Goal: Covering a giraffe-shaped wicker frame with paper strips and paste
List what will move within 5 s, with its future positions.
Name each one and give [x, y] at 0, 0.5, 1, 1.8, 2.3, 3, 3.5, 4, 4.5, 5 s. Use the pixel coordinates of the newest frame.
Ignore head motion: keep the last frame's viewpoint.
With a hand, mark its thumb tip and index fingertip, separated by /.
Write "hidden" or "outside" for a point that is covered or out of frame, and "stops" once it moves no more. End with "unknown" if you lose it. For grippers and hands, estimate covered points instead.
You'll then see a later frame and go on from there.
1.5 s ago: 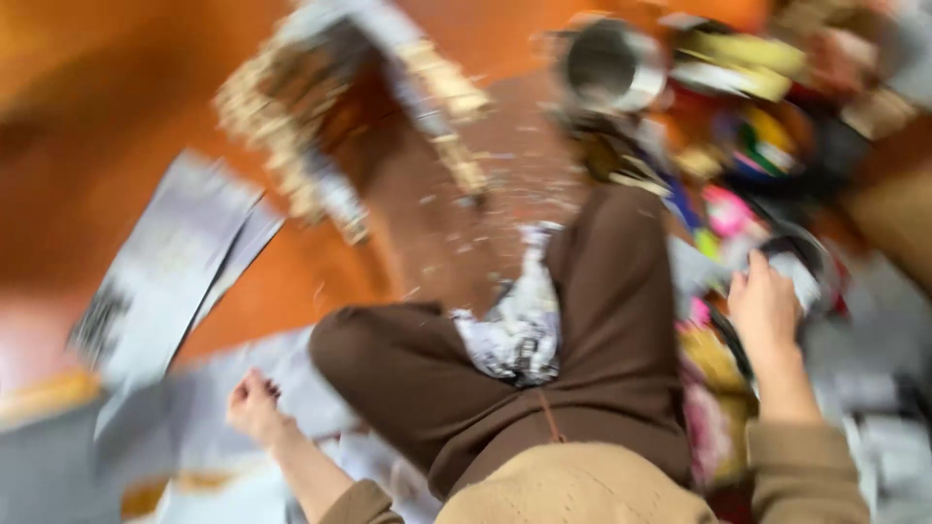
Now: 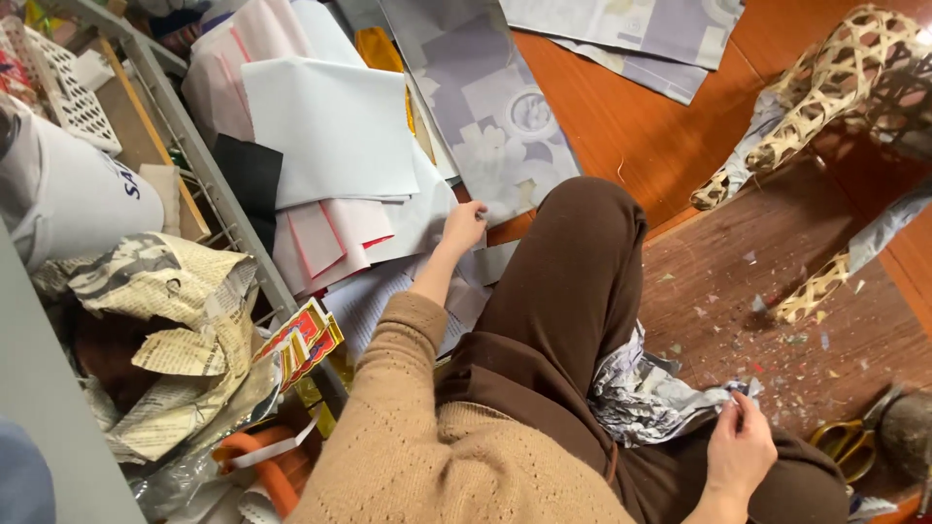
notched grey patterned paper piece: hidden hidden hidden outside outside [835, 380] [726, 294] [730, 285] [732, 276] [734, 266]
pair of wooden paste sticks: hidden hidden hidden outside outside outside outside outside outside [762, 291]
left hand: [478, 221]/[485, 211] [674, 249]/[681, 248] [666, 291]/[664, 286] [682, 277]/[680, 277] [673, 289]/[673, 288] [736, 271]/[738, 306] [664, 278]/[691, 256] [680, 271]/[689, 256] [686, 261]/[685, 252] [687, 269]/[681, 261]

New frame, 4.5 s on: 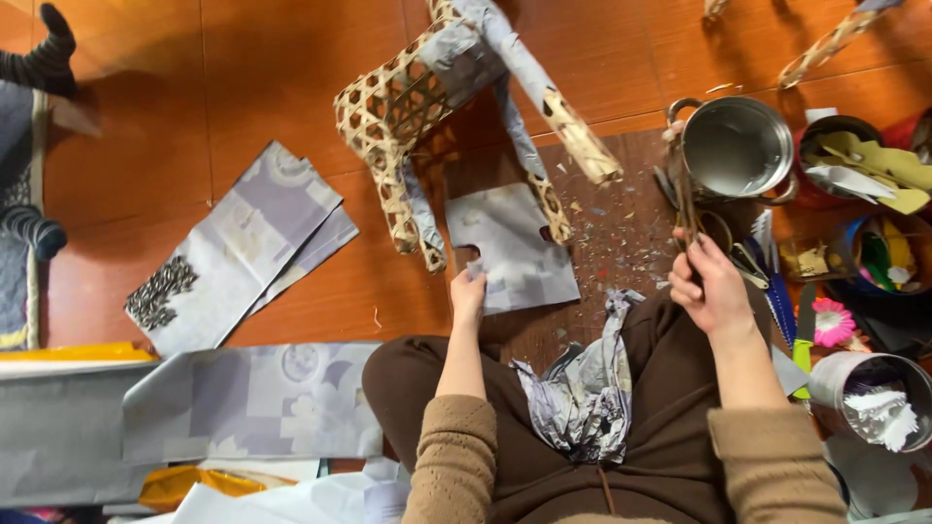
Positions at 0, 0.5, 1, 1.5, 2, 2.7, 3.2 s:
pair of wooden paste sticks: [684, 196] [530, 234] [517, 300] [555, 321] [727, 176] [683, 173] [698, 170]
left hand: [484, 273]/[479, 267] [492, 274]/[487, 271] [488, 270]/[489, 278] [488, 274]/[486, 273] [487, 282]/[479, 280] [483, 289]/[471, 289] [487, 293]/[481, 280]
right hand: [686, 244]/[677, 231] [564, 285]/[548, 252] [558, 353]/[544, 316] [577, 351]/[568, 348] [726, 210]/[728, 205] [674, 213]/[667, 202] [684, 214]/[676, 205]

